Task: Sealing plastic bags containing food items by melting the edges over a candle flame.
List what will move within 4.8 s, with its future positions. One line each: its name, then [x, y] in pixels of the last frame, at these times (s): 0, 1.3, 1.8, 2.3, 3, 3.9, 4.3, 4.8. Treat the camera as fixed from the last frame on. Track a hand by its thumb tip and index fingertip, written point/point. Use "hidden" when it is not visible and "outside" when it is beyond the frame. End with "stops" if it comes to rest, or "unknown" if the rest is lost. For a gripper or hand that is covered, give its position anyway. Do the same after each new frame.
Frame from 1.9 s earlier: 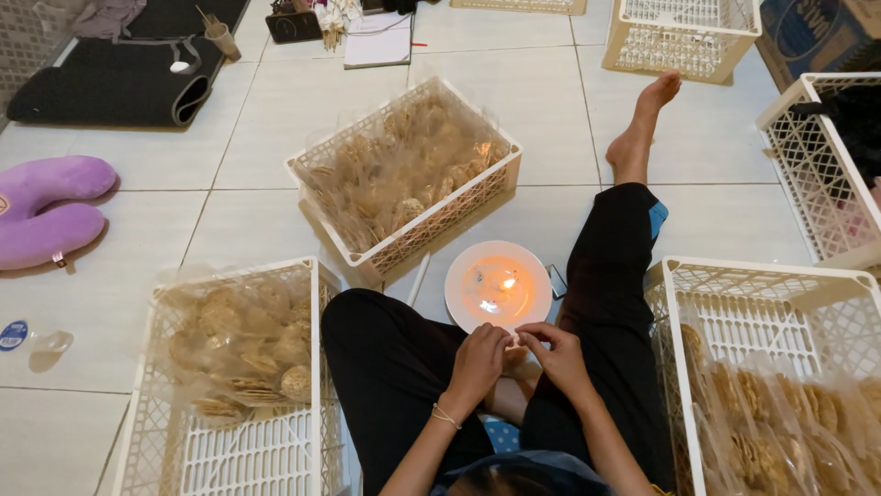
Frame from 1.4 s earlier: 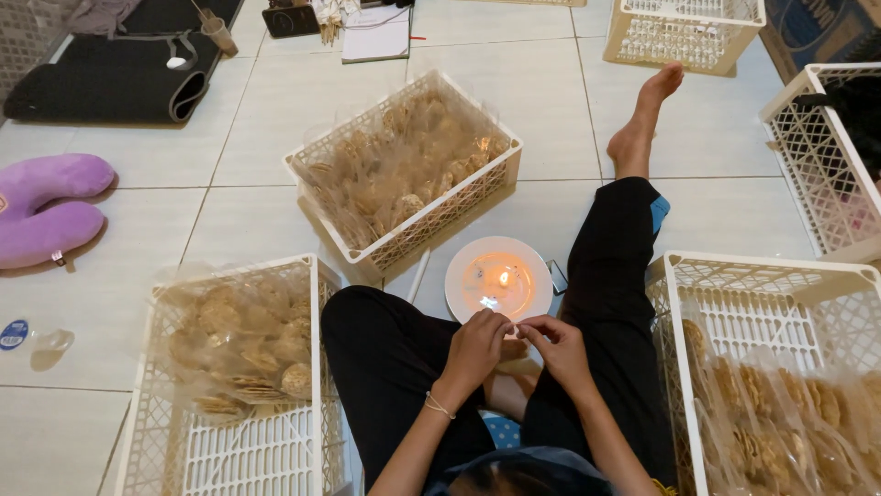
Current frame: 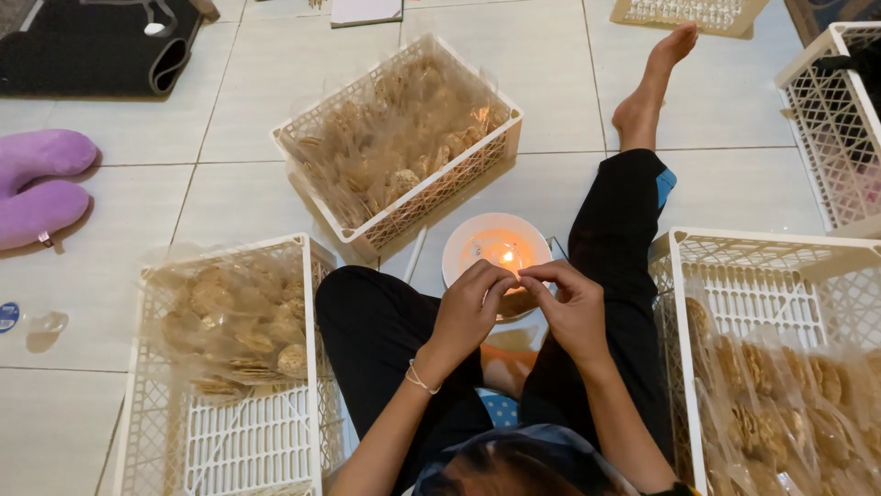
clear plastic bag of round crackers: [515, 300] [514, 325] [520, 330] [527, 329] [521, 333] stops
left hand: [510, 279]/[517, 286] [508, 312]/[509, 315] [513, 315]/[516, 319] [527, 315]/[524, 316] [518, 315]/[516, 320] [495, 323]/[498, 319] [488, 325]/[495, 316] [477, 322]/[484, 315]
right hand: [520, 281]/[519, 274] [520, 311]/[515, 303] [528, 317]/[524, 314] [530, 313]/[529, 306] [529, 315]/[524, 314] [531, 311]/[528, 306] [540, 307]/[537, 301] [546, 312]/[542, 306]

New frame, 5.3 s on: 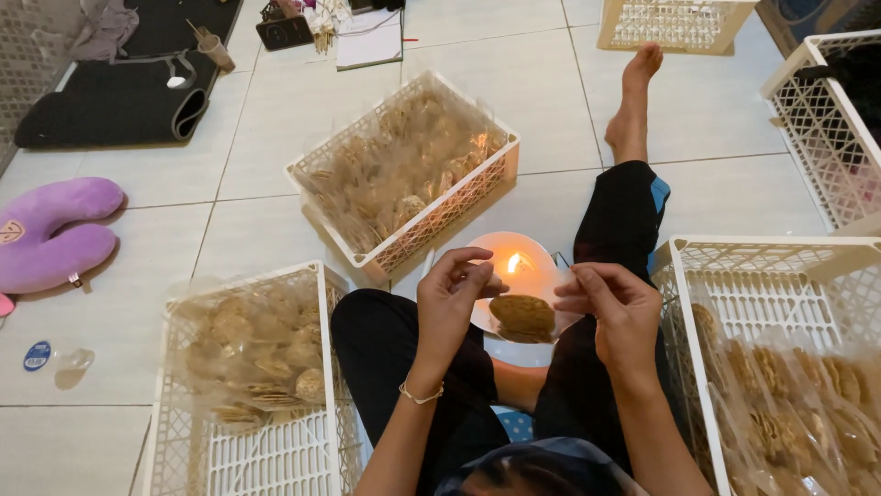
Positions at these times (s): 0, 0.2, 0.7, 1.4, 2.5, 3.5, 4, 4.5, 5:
clear plastic bag of round crackers: [523, 314] [523, 311] [518, 311] [515, 320] [509, 344] [520, 341] [521, 339] [523, 335] [526, 308]
left hand: [488, 266]/[489, 255] [489, 265]/[490, 258] [489, 268]/[489, 263] [488, 304]/[496, 301] [493, 332]/[489, 322] [515, 324]/[511, 331] [511, 330]/[511, 328] [515, 323]/[512, 324] [513, 278]/[518, 298]
right hand: [586, 269]/[576, 270] [585, 269]/[578, 267] [577, 271]/[570, 269] [557, 292]/[553, 291] [521, 323]/[517, 323] [527, 318]/[524, 315] [531, 323]/[524, 320] [534, 319]/[529, 314] [548, 299]/[540, 287]

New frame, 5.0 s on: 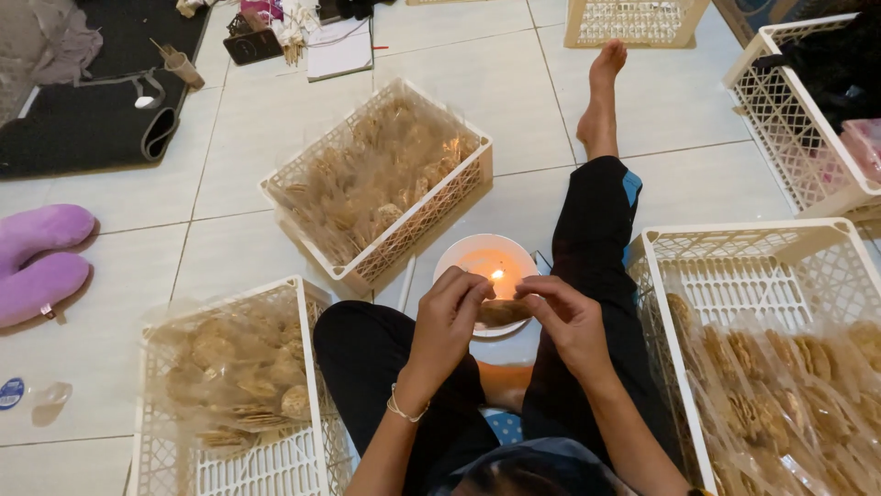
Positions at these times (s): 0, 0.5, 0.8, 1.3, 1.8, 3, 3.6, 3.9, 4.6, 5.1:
clear plastic bag of round crackers: [502, 310] [498, 317] [498, 320] [499, 322] [505, 335] [502, 340] stops
left hand: [487, 281]/[493, 301] [487, 289]/[493, 305] [492, 300]/[488, 310] [496, 303]/[487, 310] [502, 313]/[494, 321] [487, 330]/[489, 330] [483, 336]/[484, 334] [481, 340]/[482, 337] [471, 342]/[473, 340] [465, 342]/[468, 338]
right hand: [525, 299]/[516, 288] [512, 295]/[503, 287] [511, 297]/[506, 296] [506, 303]/[503, 296] [522, 302]/[516, 310] [517, 310]/[512, 313] stops

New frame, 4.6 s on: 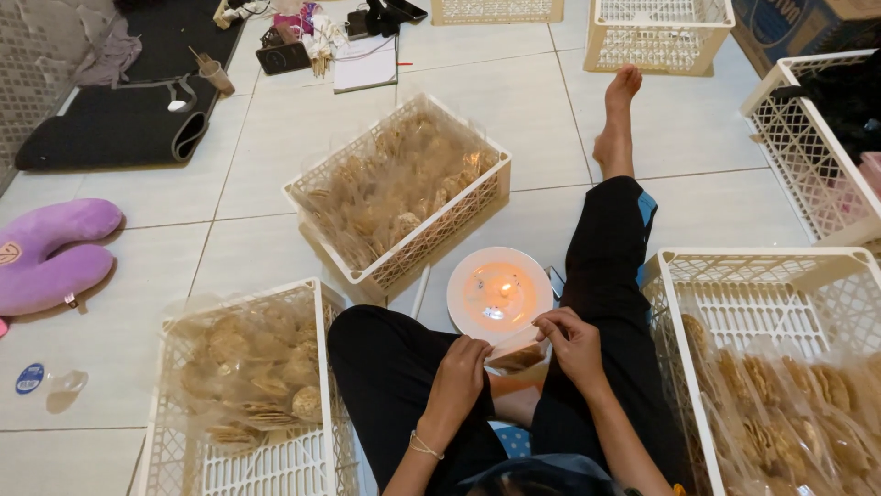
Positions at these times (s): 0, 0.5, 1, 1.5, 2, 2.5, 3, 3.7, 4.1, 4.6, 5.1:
left hand: [487, 352]/[488, 350] [481, 352]/[484, 348] [470, 351]/[474, 346] [468, 345]/[468, 340] [508, 344]/[510, 341] [509, 341]/[507, 352] [508, 336]/[510, 342] [509, 333]/[513, 341] [512, 329]/[515, 342] [522, 336]/[513, 336] [514, 340]/[513, 341]
right hand: [539, 323]/[535, 323] [537, 325]/[532, 326] [528, 335]/[522, 332] [523, 336]/[519, 335] [528, 336]/[523, 335] [526, 337]/[523, 334] [520, 347]/[513, 333] [524, 339]/[519, 329] [526, 336]/[522, 335] stops

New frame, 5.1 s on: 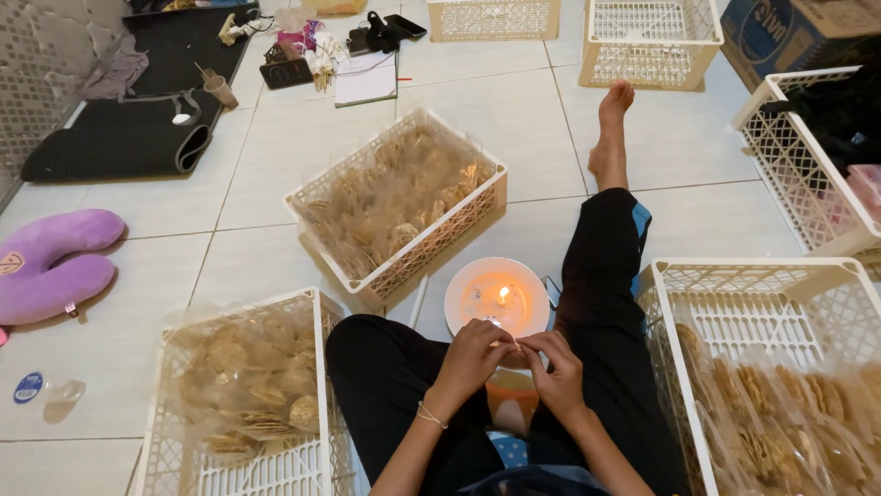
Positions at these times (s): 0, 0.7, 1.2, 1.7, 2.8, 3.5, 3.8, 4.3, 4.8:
left hand: [510, 347]/[509, 348] [503, 346]/[507, 345] [500, 349]/[503, 349] [499, 357]/[500, 358] [494, 361]/[497, 358] [500, 356]/[499, 348] stops

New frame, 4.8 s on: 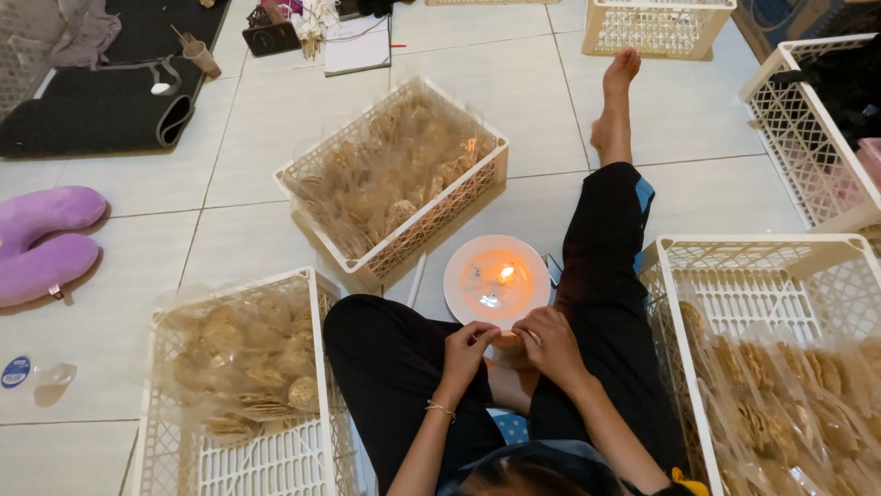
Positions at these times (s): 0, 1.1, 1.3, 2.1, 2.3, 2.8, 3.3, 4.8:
left hand: [501, 331]/[499, 328] [481, 315]/[483, 314] [480, 314]/[482, 313] [479, 311]/[479, 312] [475, 312]/[478, 311] [474, 311]/[474, 307] [468, 308]/[468, 305] [468, 310]/[469, 313]
right hand: [515, 331]/[513, 330] [531, 309]/[527, 306] [531, 309]/[526, 308] [529, 305]/[524, 301] [533, 306]/[526, 299] [526, 310]/[521, 310] stops

